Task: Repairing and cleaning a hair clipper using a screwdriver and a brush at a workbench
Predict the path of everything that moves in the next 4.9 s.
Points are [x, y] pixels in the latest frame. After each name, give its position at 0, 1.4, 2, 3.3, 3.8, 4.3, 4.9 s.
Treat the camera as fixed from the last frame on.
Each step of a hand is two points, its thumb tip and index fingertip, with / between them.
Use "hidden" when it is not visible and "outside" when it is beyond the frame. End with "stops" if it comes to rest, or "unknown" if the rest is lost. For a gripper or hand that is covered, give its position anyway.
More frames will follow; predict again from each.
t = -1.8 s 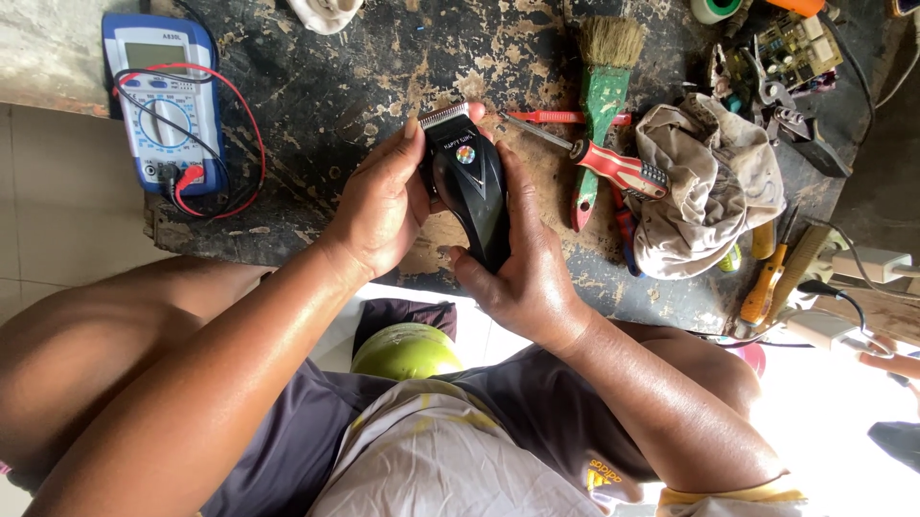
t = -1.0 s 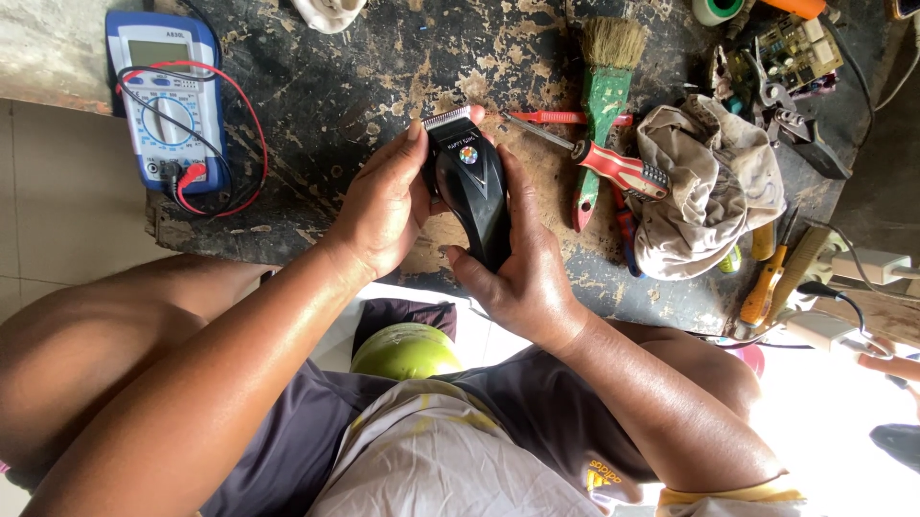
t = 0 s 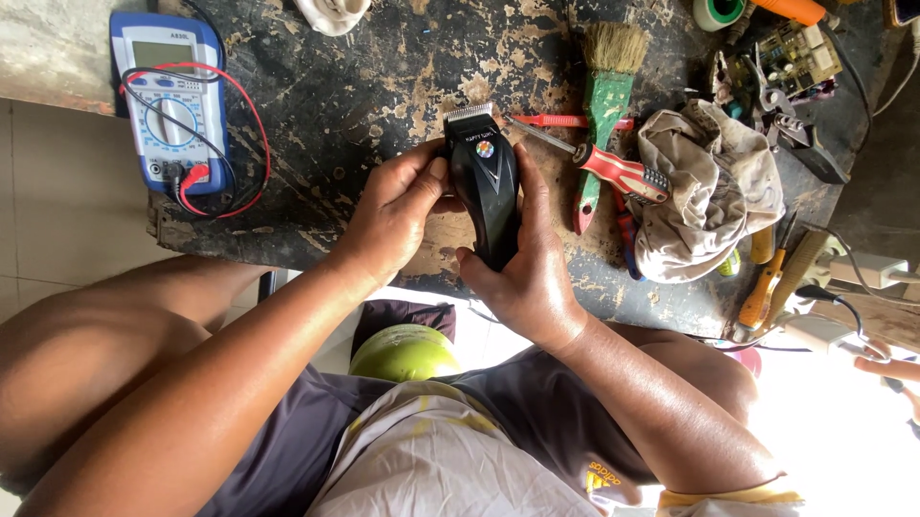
left hand: [449, 162]/[475, 159] [428, 165]/[435, 136] [428, 169]/[434, 131] [442, 179]/[436, 115] stops

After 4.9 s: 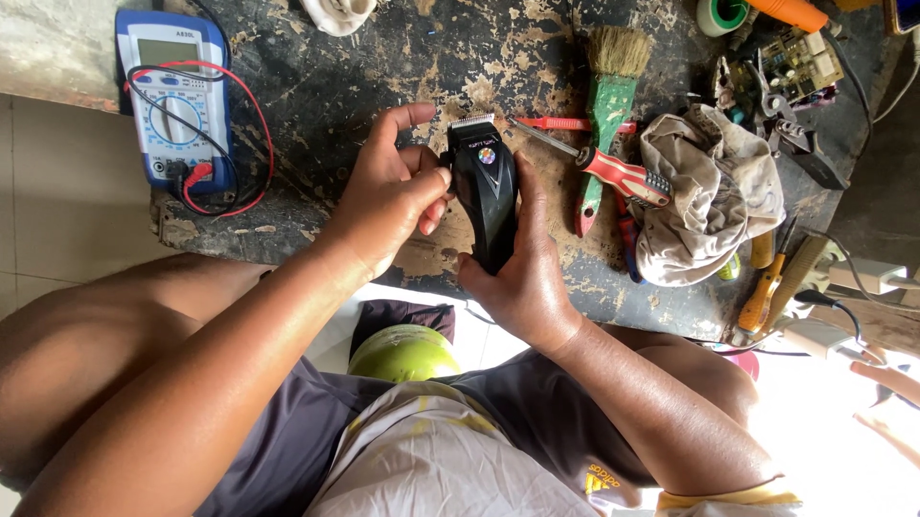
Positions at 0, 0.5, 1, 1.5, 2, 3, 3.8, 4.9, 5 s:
left hand: [448, 177]/[438, 120] [448, 184]/[441, 98] [447, 185]/[442, 96] [443, 177]/[436, 116] [443, 178]/[436, 118] [443, 180]/[437, 121] [450, 157]/[457, 169] [432, 120]/[499, 115] [433, 123]/[495, 121]

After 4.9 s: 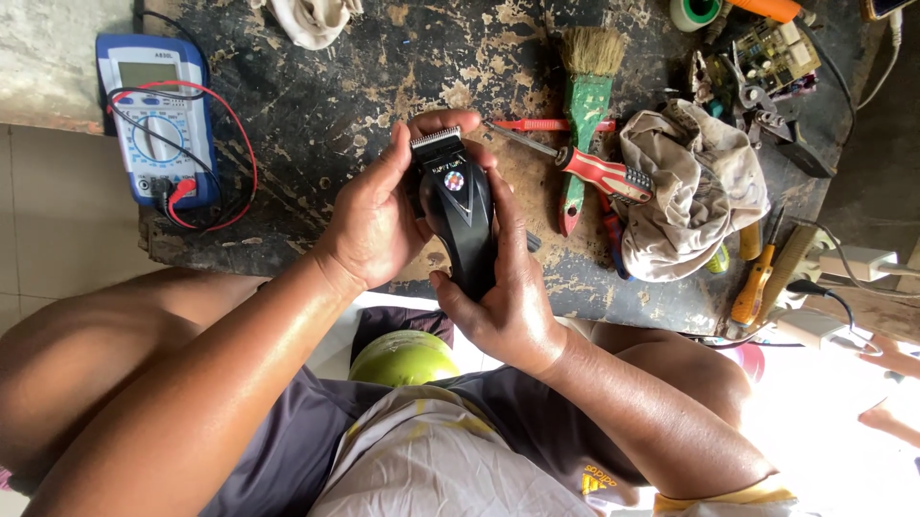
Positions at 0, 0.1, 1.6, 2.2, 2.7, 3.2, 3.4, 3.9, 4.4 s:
black hair clipper: [460, 211] [461, 212] [458, 211] [455, 219] [453, 207] [452, 212] [450, 210] [437, 221] [423, 206]
left hand: [402, 128]/[471, 120] [404, 131]/[468, 125] [404, 144]/[470, 134] [405, 150]/[466, 149] [391, 131]/[456, 132] [398, 141]/[463, 143] [401, 130]/[458, 134] [414, 144]/[449, 130] [453, 179]/[398, 110]
right hand: [442, 277]/[498, 173] [440, 277]/[497, 175] [439, 278]/[491, 171] [440, 286]/[492, 178] [419, 279]/[505, 158] [417, 288]/[493, 169] [418, 275]/[497, 168] [415, 283]/[487, 185] [420, 296]/[479, 189]

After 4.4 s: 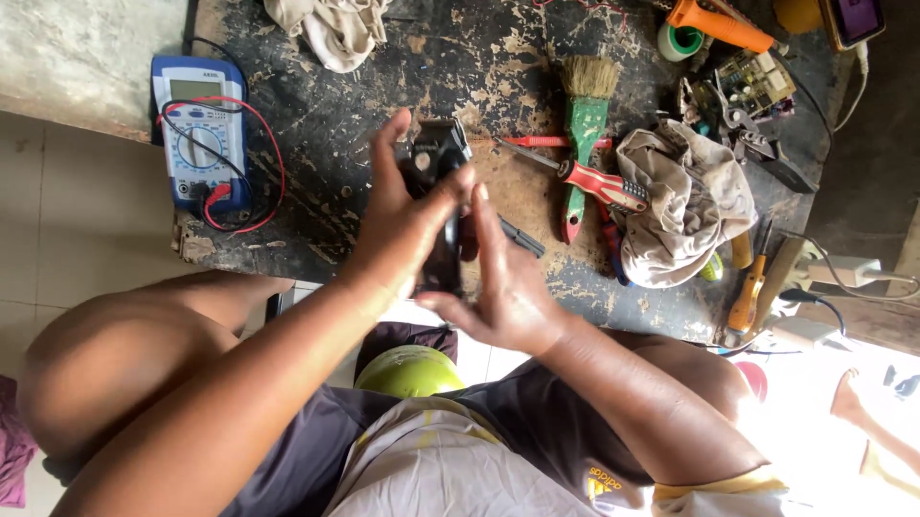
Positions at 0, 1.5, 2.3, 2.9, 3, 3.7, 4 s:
black hair clipper: [438, 208] [402, 231] [396, 234] [393, 239] [392, 241] [395, 231] [393, 232]
red and white handled screwdriver: [578, 174] [564, 206] [552, 213] stops
left hand: [468, 179]/[416, 123] [422, 172]/[442, 156] [423, 176]/[445, 161] [426, 183]/[446, 171] [426, 185]/[446, 172] [419, 171]/[440, 156] [418, 171]/[439, 155]
right hand: [433, 295]/[489, 193] [576, 191]/[566, 173] [545, 208]/[553, 174] [554, 215]/[550, 199] [551, 218]/[550, 200] [553, 209]/[552, 196] [545, 212]/[546, 196]

